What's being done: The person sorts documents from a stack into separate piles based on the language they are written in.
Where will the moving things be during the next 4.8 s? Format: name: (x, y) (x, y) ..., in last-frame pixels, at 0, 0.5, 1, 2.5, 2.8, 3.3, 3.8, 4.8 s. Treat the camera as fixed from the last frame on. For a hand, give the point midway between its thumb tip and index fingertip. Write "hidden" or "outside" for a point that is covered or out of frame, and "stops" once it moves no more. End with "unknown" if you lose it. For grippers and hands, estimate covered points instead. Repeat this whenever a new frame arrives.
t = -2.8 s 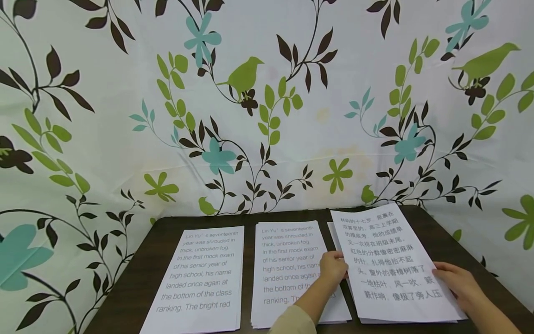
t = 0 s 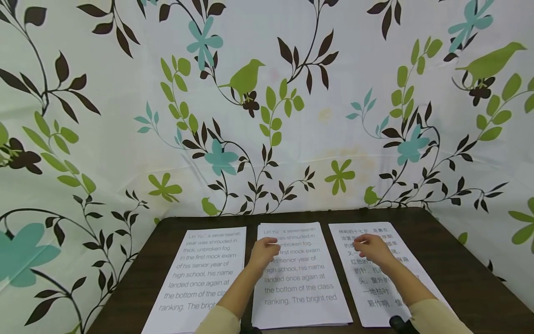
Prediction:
white sheet with English text: (296, 270) (296, 270) (295, 269) (292, 273) (294, 275) (286, 269) (268, 257) (218, 254)
left hand: (277, 247) (256, 254) (253, 262) (256, 271) (257, 274) (247, 270) (227, 256) (174, 255)
right hand: (356, 246) (340, 256) (332, 265) (327, 266) (328, 272) (322, 265) (304, 253) (254, 248)

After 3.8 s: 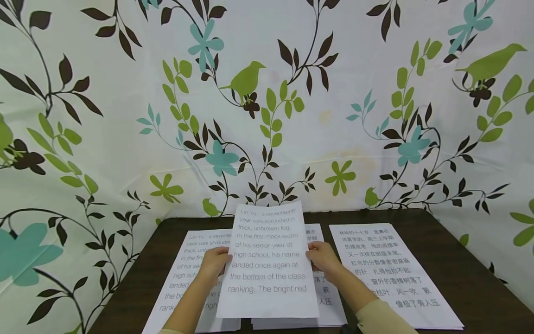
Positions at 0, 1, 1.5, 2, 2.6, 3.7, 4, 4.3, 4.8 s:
white sheet with English text: (268, 258) (219, 254) (205, 260) (202, 268) (203, 276) stops
left hand: (228, 256) (175, 255) (159, 262) (157, 270) (160, 276) (160, 266) (174, 259) (187, 254) (212, 248)
right hand: (304, 254) (254, 249) (239, 257) (237, 268) (236, 277) (239, 268) (251, 258) (265, 250) (288, 241)

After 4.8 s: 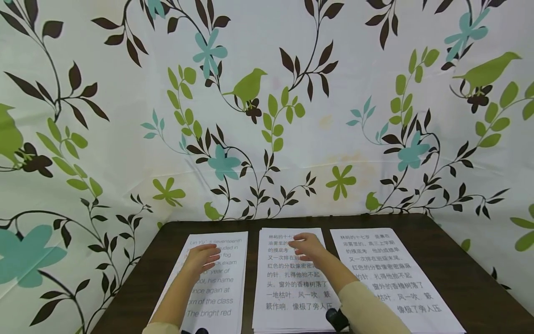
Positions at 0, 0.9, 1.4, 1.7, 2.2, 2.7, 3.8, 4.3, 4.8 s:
white sheet with Chinese text: (296, 276) (296, 276) (296, 276) (296, 276) (295, 274) (294, 274) (296, 276) (301, 268) (316, 258)
left hand: (213, 251) (249, 260) (254, 267) (256, 268) (256, 267) (254, 265) (258, 277) (262, 269) (276, 259)
right hand: (289, 245) (323, 252) (329, 264) (328, 267) (327, 266) (326, 263) (330, 273) (337, 267) (352, 256)

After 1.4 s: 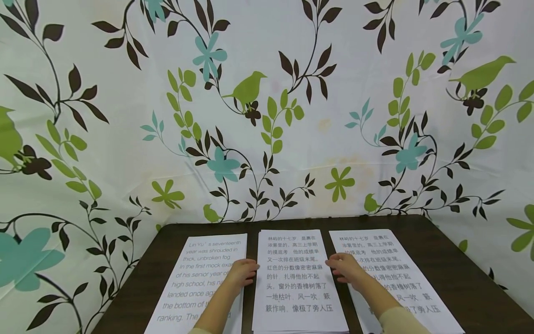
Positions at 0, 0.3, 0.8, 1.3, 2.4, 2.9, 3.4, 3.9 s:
white sheet with Chinese text: (295, 276) (295, 276) (295, 276) (294, 275) (296, 278) (300, 270) (316, 259) (336, 254)
left hand: (254, 269) (255, 269) (255, 269) (254, 266) (258, 279) (262, 271) (275, 261) (295, 253)
right hand: (329, 265) (328, 268) (326, 267) (326, 264) (329, 274) (336, 268) (352, 257) (373, 251)

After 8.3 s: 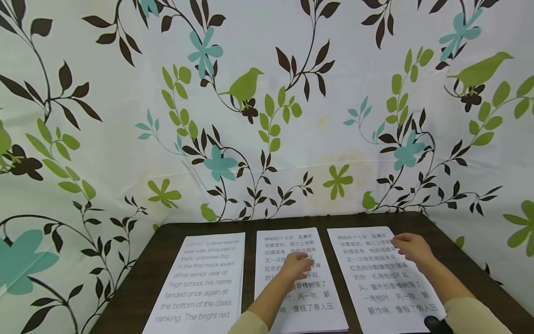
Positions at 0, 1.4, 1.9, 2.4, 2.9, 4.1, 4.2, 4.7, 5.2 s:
white sheet with Chinese text: (294, 275) (294, 275) (294, 275) (294, 275) (293, 277) (289, 275) (288, 273) (274, 263) (252, 260)
left hand: (310, 262) (252, 266) (253, 271) (253, 268) (251, 272) (251, 279) (248, 277) (231, 265) (208, 261)

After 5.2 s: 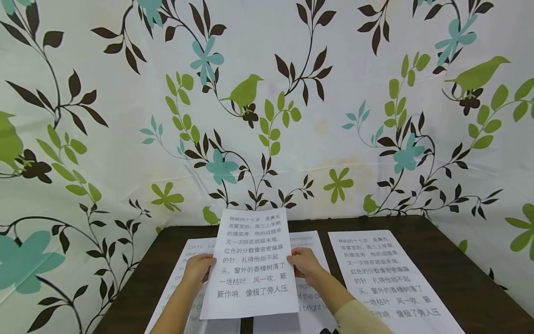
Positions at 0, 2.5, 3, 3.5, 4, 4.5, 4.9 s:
white sheet with Chinese text: (252, 262) (203, 283) (204, 281) (216, 274) (242, 270) (271, 267) (300, 263)
right hand: (284, 261) (229, 290) (232, 288) (249, 281) (277, 275) (307, 273) (340, 274)

